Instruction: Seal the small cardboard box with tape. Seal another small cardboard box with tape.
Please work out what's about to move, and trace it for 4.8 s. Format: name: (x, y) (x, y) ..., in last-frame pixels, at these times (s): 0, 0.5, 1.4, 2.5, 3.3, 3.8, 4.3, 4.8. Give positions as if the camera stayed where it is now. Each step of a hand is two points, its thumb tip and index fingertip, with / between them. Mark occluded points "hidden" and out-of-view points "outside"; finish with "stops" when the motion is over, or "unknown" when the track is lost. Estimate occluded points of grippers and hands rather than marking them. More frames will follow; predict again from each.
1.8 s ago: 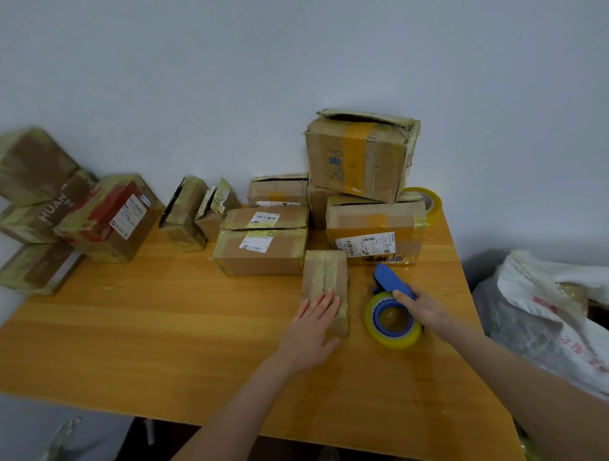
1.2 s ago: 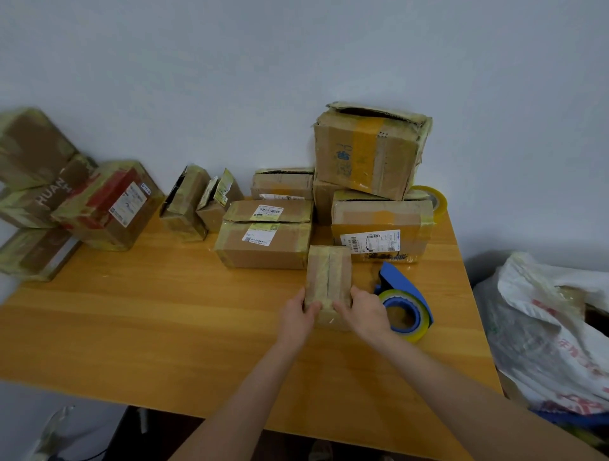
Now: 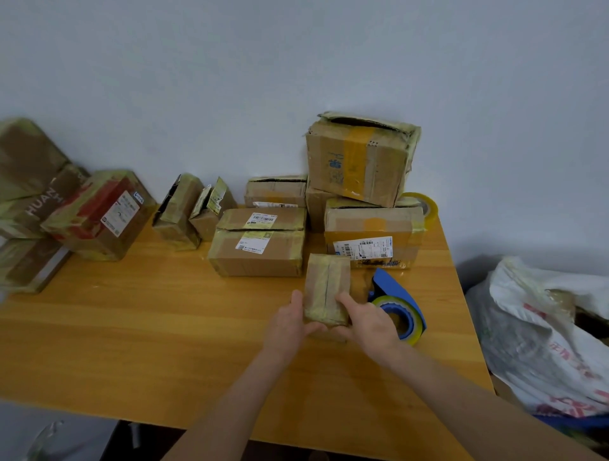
small plain taped cardboard box: (327, 295) (328, 295) (193, 307) (191, 302) stops
small cardboard box with white and yellow label: (213, 209) (213, 209) (213, 209) (204, 179) (320, 322) (315, 324) stops
blue tape dispenser with tape roll: (396, 308) (396, 308) (396, 308) (396, 308) (396, 308) (396, 308) (395, 314) (382, 315)
left hand: (325, 325)/(303, 305) (317, 298)/(305, 291) (167, 249)/(168, 242) (161, 154)/(149, 154) (296, 301)/(286, 298) (312, 339)/(304, 301) (305, 332)/(307, 303) (302, 333)/(307, 304)
right hand: (328, 326)/(338, 298) (327, 325)/(340, 294) (189, 279)/(202, 271) (223, 158)/(224, 169) (340, 306)/(343, 290) (332, 312)/(337, 296) (399, 319)/(417, 329) (374, 303)/(389, 309)

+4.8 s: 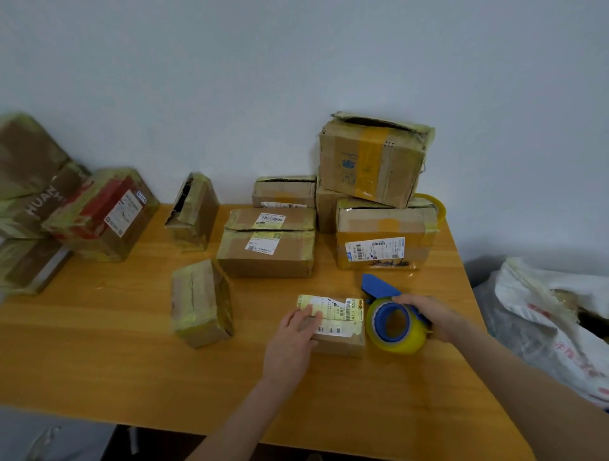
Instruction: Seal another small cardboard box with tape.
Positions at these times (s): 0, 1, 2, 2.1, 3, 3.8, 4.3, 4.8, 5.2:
blue tape dispenser with tape roll: (394, 316) (359, 298) (360, 305) (361, 306) (355, 305) (390, 320) (391, 323) (413, 329) (414, 341)
left hand: (318, 334)/(323, 304) (298, 277)/(309, 296) (281, 303)/(282, 312) (286, 305)/(286, 314) (318, 337)/(316, 299) (324, 336)/(322, 297) (318, 335)/(327, 299) (312, 335)/(330, 301) (325, 338)/(335, 303)
right hand: (389, 303)/(403, 309) (364, 324)/(354, 283) (364, 318)/(349, 280) (363, 319)/(349, 279) (355, 318)/(342, 277) (399, 336)/(382, 292) (401, 337)/(379, 293) (427, 344)/(402, 303) (433, 361)/(404, 316)

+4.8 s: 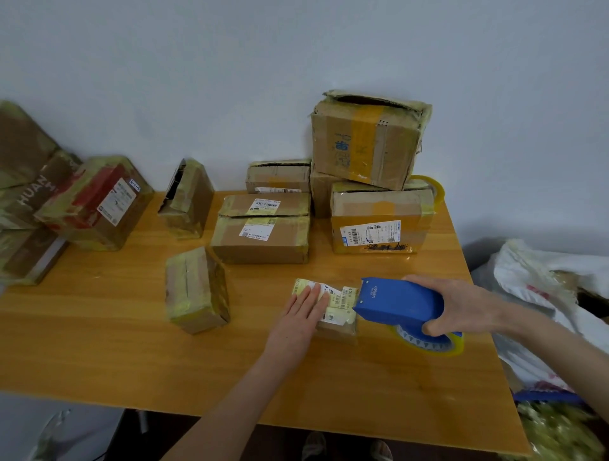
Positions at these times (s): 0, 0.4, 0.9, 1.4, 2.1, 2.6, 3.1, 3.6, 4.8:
small cardboard box with white and yellow label: (324, 308) (326, 308) (309, 301) (309, 300) (308, 301) (315, 292) (334, 287) (322, 283) (326, 287)
blue tape dispenser with tape roll: (407, 313) (410, 325) (386, 320) (400, 325) (402, 324) (400, 292) (402, 278) (403, 266) (368, 298)
left hand: (306, 320)/(324, 286) (320, 323)/(329, 288) (339, 330)/(338, 289) (331, 324)/(335, 290) (334, 329)/(336, 292) (341, 321)/(340, 283) (337, 312)/(352, 279) (328, 306)/(331, 266) (310, 281)/(311, 286)
right hand: (420, 327)/(395, 287) (426, 345)/(398, 300) (400, 340)/(381, 294) (412, 345)/(392, 305) (397, 329)/(385, 308) (397, 296)/(396, 268) (406, 292)/(398, 253) (413, 283)/(394, 240) (369, 317)/(356, 270)

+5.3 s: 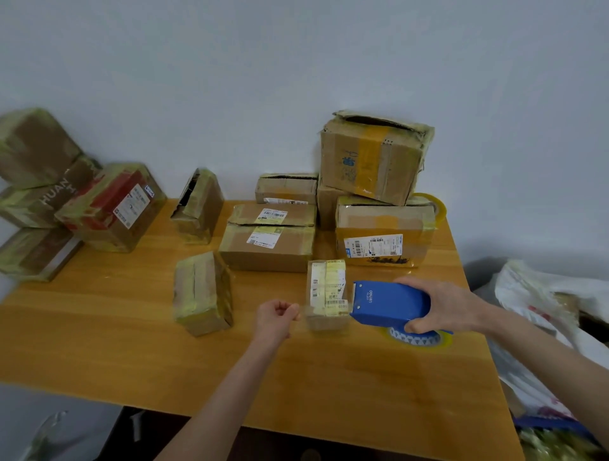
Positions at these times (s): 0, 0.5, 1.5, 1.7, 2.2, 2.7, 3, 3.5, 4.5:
blue tape dispenser with tape roll: (400, 312) (391, 318) (385, 325) (396, 324) (401, 331) (408, 328) (393, 306) (396, 315) (401, 311)
left hand: (295, 304)/(296, 308) (302, 307)/(301, 310) (318, 327)/(339, 294) (321, 326)/(342, 294) (324, 325)/(342, 293) (322, 326)/(340, 293) (327, 328)/(341, 294) (313, 306)/(307, 278) (316, 317)/(310, 296)
right hand: (401, 329)/(388, 287) (392, 333)/(381, 293) (383, 338)/(380, 298) (397, 339)/(389, 299) (400, 342)/(390, 311) (390, 328)/(392, 312) (384, 291)/(392, 294) (384, 289)/(399, 286) (341, 315)/(346, 284)

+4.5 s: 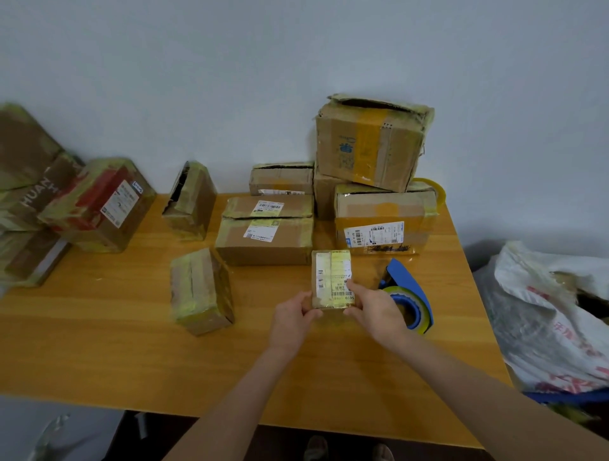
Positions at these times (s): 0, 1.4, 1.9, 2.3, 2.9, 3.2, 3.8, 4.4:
small cardboard box with white and yellow label: (332, 285) (333, 298) (330, 300) (336, 294) stops
blue tape dispenser with tape roll: (405, 298) (405, 298) (405, 298) (400, 304) (396, 305) (407, 267) (375, 284) (414, 307)
left hand: (320, 310)/(312, 288) (311, 318)/(331, 278) (353, 321)/(329, 275) (336, 324)/(345, 281) (330, 316)/(344, 276) (336, 257)/(320, 252) (320, 274)/(326, 280) (300, 299)/(300, 304)
right hand: (344, 306)/(348, 275) (348, 292)/(356, 259) (352, 294)/(359, 303) (402, 312)/(419, 311) (385, 293)/(401, 292) (415, 287)/(407, 255) (380, 309)/(368, 262) (425, 323)/(401, 282)

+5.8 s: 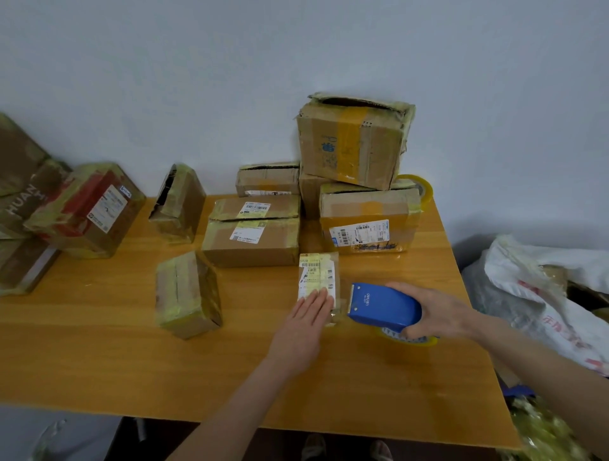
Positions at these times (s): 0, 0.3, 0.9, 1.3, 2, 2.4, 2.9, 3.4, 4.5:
blue tape dispenser with tape roll: (393, 313) (405, 316) (394, 320) (376, 300) (380, 297) stops
left hand: (312, 326)/(330, 291) (315, 327)/(329, 290) (316, 329)/(331, 291) (319, 330)/(332, 291) (311, 301)/(306, 289) (298, 306)/(293, 289) (314, 311)/(299, 299) (302, 312)/(301, 281) (301, 308)/(306, 308)
right hand: (398, 332)/(380, 285) (416, 332)/(391, 288) (384, 326)/(371, 301) (371, 292)/(377, 289) (322, 301)/(338, 299) (332, 305)/(345, 277) (320, 314)/(334, 282) (328, 315)/(331, 282) (318, 301)/(332, 291)

